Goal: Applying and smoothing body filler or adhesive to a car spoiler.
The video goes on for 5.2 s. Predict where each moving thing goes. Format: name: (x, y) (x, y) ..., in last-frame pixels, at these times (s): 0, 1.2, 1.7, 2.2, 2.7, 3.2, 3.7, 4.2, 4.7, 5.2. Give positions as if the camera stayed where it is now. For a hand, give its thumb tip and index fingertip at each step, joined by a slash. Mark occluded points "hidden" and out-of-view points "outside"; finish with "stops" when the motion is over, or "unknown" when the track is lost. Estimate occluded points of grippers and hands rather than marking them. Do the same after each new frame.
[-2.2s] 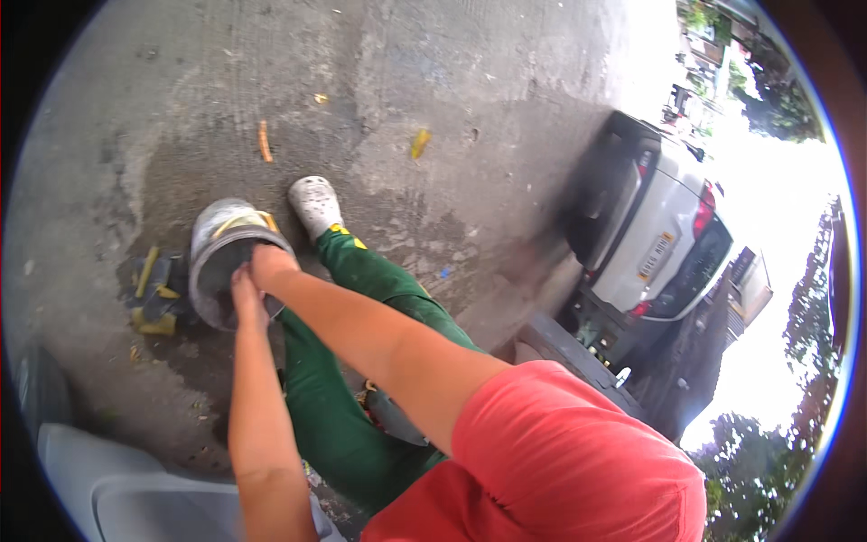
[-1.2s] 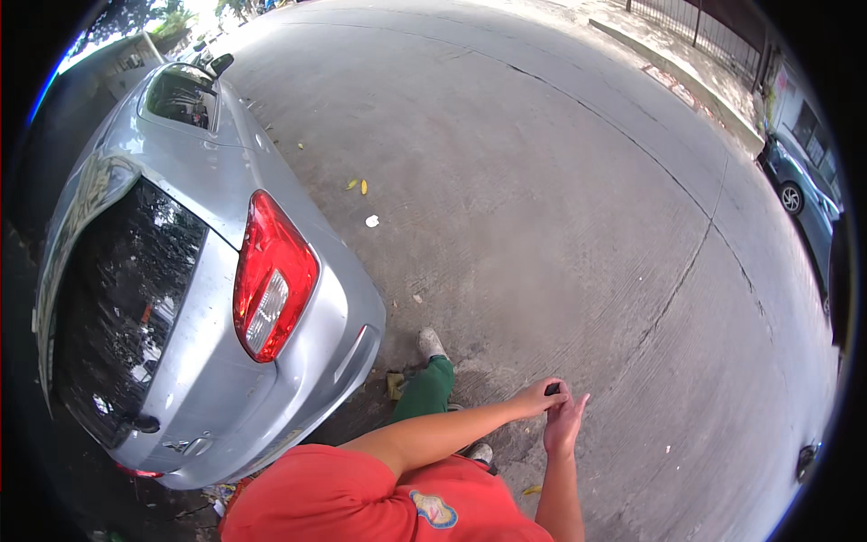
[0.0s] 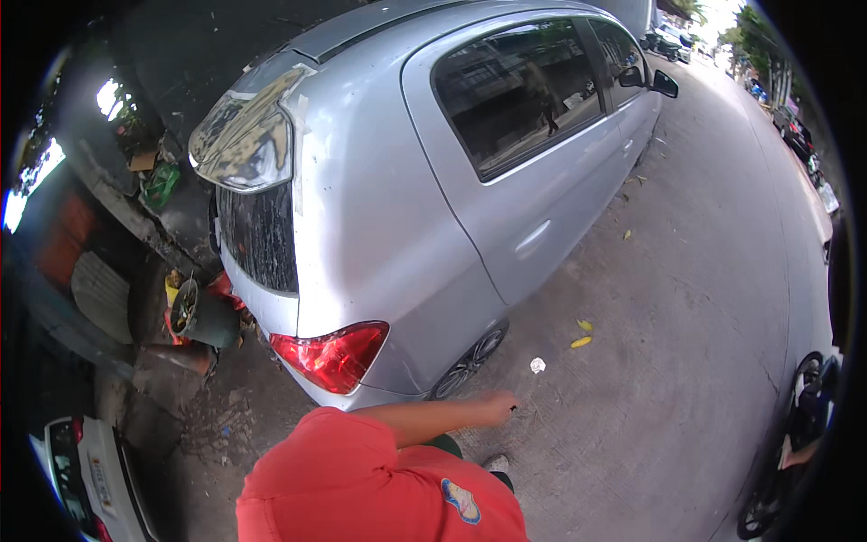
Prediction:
black sandpaper block: (513, 408) (344, 384) (245, 136) (261, 106) (263, 107) (262, 109) (272, 98) (263, 105) (274, 84) (259, 78)
left hand: (510, 414)/(512, 409) (351, 376)/(345, 374) (260, 131)/(250, 131) (274, 103)/(267, 102) (273, 106)/(267, 102) (273, 108)/(267, 102) (282, 99)/(276, 93) (274, 104)/(268, 100) (284, 83)/(274, 84) (274, 80)/(256, 85)
right hand: (545, 516)/(553, 518) (290, 101)/(290, 102) (364, 29)/(358, 24) (390, 27)/(388, 16) stops

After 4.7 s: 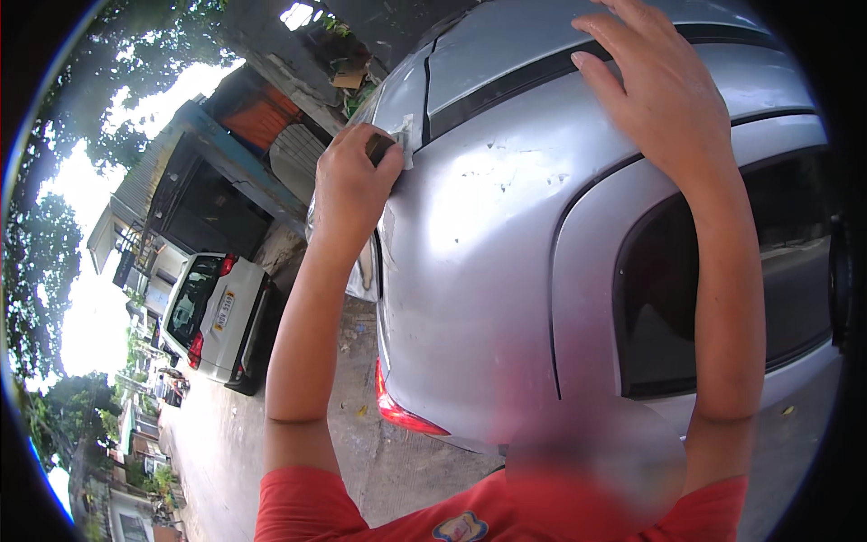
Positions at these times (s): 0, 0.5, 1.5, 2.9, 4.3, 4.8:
black sandpaper block: (379, 148) (362, 131) (353, 143) (363, 140) (363, 157) (342, 239)
left hand: (394, 150)/(385, 143) (384, 137)/(364, 136) (375, 148)/(363, 141) (389, 143)/(376, 138) (383, 145)/(367, 148) (349, 247)/(353, 208)

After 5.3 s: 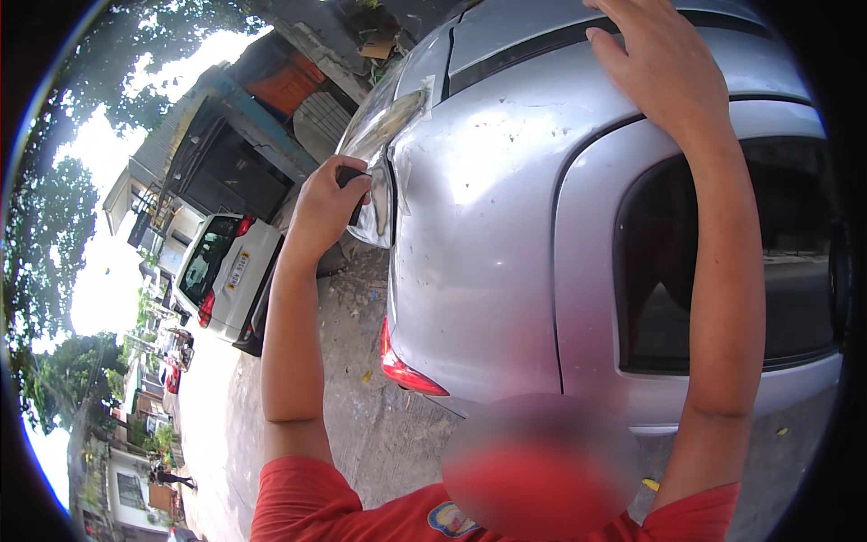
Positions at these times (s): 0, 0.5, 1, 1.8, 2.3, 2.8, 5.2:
black sandpaper block: (351, 184) (354, 161) (373, 141) (360, 127) (368, 142) (370, 164) (362, 153)
left hand: (362, 182)/(362, 167) (368, 166)/(360, 165) (378, 156)/(370, 151) (377, 149)/(368, 142) (378, 151)/(372, 135) (379, 174)/(367, 163) (383, 159)/(370, 158)

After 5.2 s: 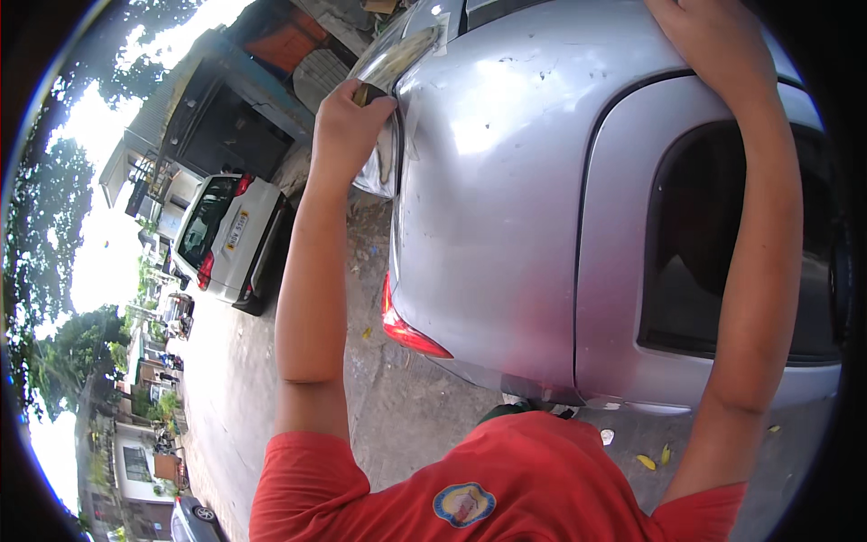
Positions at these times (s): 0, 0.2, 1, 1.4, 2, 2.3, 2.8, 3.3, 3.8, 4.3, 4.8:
black sandpaper block: (368, 95) (372, 76) (407, 58) (346, 253) (461, 439) (455, 421) (457, 415) (467, 404) (463, 408) (455, 409) (438, 398)
left hand: (391, 101)/(377, 101) (392, 86)/(376, 84) (423, 61)/(412, 53) (358, 236)/(347, 238) (464, 439)/(461, 437) (458, 423)/(456, 422) (462, 416)/(459, 415) (473, 407)/(469, 404) (469, 410)/(466, 408) (463, 413)/(459, 412) (445, 404)/(440, 401)

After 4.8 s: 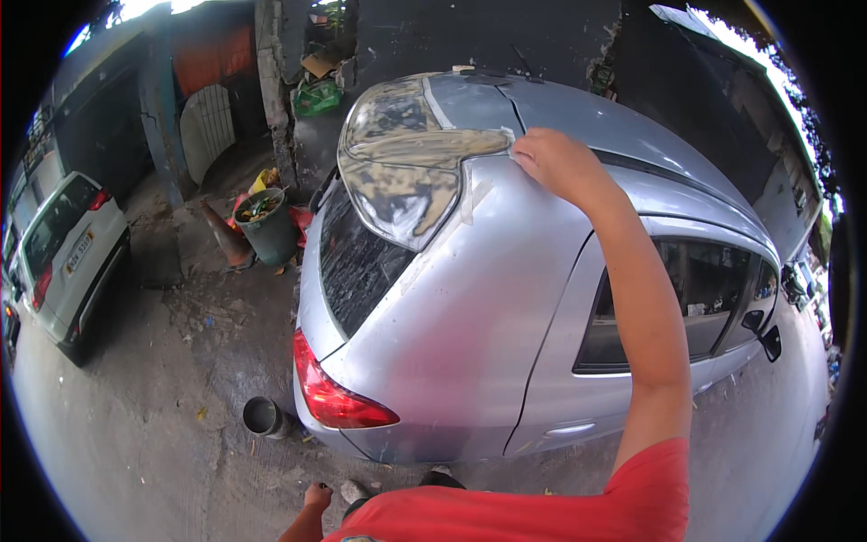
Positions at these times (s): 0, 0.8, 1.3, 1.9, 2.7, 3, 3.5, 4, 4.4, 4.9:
black sandpaper block: (321, 485) (269, 365) (238, 158) (432, 86) (403, 78) (385, 82) (390, 82) (387, 83) (387, 89) (374, 81)
short masking tape strip: (511, 141) hidden hidden (503, 132) (498, 107) (469, 102) hidden hidden hidden hidden
left hand: (331, 490)/(323, 488) (239, 425)/(246, 428) (244, 147)/(259, 135) (435, 91)/(423, 85) (410, 92)/(395, 88) (392, 89)/(385, 87) (398, 89)/(390, 87) (394, 90)/(388, 89) (395, 95)/(389, 93) (382, 90)/(377, 87)
right hand: (525, 157)/(526, 158) (512, 156)/(508, 157) (491, 152)/(486, 151) (513, 143)/(516, 142) (498, 113)/(503, 114) (477, 114)/(475, 112) (486, 134)/(475, 123) (492, 122)/(484, 121) (489, 138)/(483, 133) (470, 130)/(467, 122)

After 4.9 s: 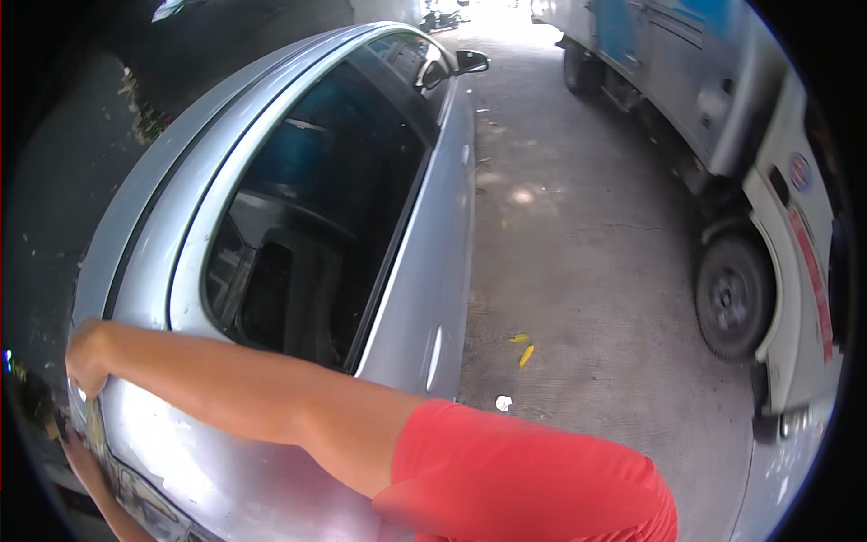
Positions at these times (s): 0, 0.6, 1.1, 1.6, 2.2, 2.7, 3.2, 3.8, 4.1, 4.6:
black sandpaper block: (61, 427) (65, 421) (62, 421) (60, 418) (59, 416) (55, 418) (223, 437) (87, 282) stops
short masking tape strip: hidden (66, 348) (70, 368) (90, 388) (80, 429) hidden hidden hidden hidden hidden
left hand: (67, 426)/(65, 422) (68, 425)/(68, 427) (69, 428)/(68, 428) (68, 426)/(68, 428) (65, 421)/(68, 424) (58, 418)/(62, 421) (230, 443)/(213, 429) (120, 465)/(111, 449) stops
right hand: (93, 397)/(88, 388) (81, 361)/(82, 362) (71, 370)/(71, 372) (94, 399)/(95, 373) (64, 423)/(69, 409) (471, 405)/(470, 400) (215, 430)/(201, 411) (79, 251)/(89, 264) (80, 253)/(91, 269) (77, 259)/(92, 274)

